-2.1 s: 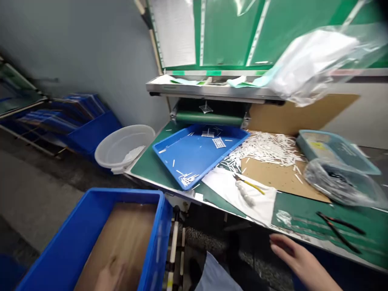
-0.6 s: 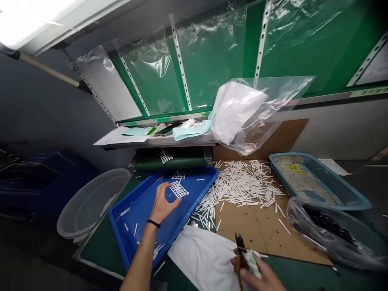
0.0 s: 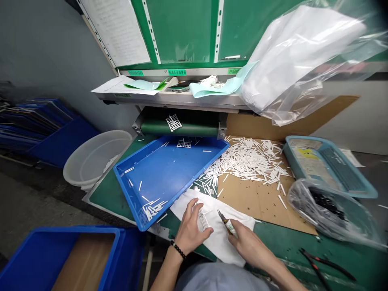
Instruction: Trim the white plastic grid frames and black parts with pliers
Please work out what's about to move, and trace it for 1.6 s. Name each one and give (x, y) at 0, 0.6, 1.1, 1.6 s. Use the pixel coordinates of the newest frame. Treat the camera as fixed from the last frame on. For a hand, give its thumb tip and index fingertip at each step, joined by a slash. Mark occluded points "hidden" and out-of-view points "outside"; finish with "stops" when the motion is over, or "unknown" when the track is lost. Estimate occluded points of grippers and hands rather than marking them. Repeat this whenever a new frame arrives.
yellow-handled cutting pliers: (227, 223) (217, 227) stops
left hand: (208, 230)/(204, 207) (211, 228)/(198, 203) stops
right hand: (232, 236)/(226, 227) (223, 235)/(218, 230) (218, 231)/(214, 226) (220, 233)/(214, 228)

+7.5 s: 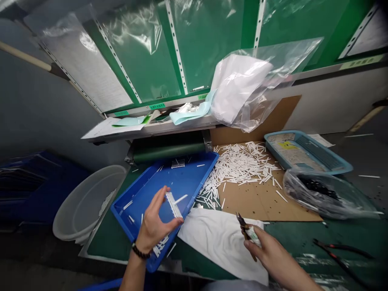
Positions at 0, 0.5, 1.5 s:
yellow-handled cutting pliers: (246, 230) (226, 243) (221, 240)
white plastic grid frame: (174, 205) (214, 236) (215, 239)
left hand: (183, 216)/(169, 187) (222, 248)/(200, 220) (219, 246)/(201, 220)
right hand: (246, 239)/(242, 234) (234, 254)/(231, 249) (227, 248)/(225, 246)

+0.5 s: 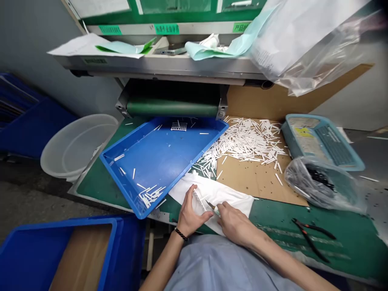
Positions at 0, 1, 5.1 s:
left hand: (210, 213)/(193, 186) (207, 210)/(194, 186) (181, 133)/(173, 129)
right hand: (221, 219)/(218, 214) (214, 213)/(211, 211) unknown

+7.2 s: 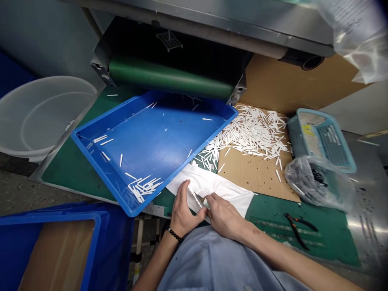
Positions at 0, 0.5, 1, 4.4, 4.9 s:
white plastic grid frame: (196, 198) (194, 198) (189, 200) hidden (82, 228)
white plastic grid frame: (170, 40) (170, 40) (170, 40) (168, 68) (203, 180)
left hand: (199, 208)/(188, 182) (201, 206)/(185, 181) (183, 204)/(181, 188) (168, 86)/(149, 54) (203, 232)/(165, 165)

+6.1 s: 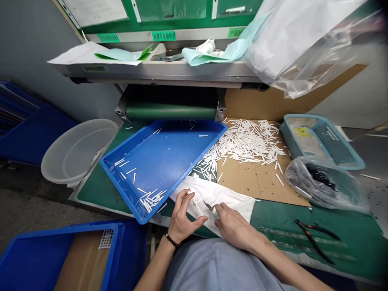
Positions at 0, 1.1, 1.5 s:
yellow-handled cutting pliers: (213, 210) (205, 208) (204, 207)
left hand: (204, 215)/(195, 194) (204, 211)/(187, 189) (201, 211)/(186, 188)
right hand: (219, 221)/(214, 214) (212, 216)/(204, 210) (210, 214)/(204, 209)

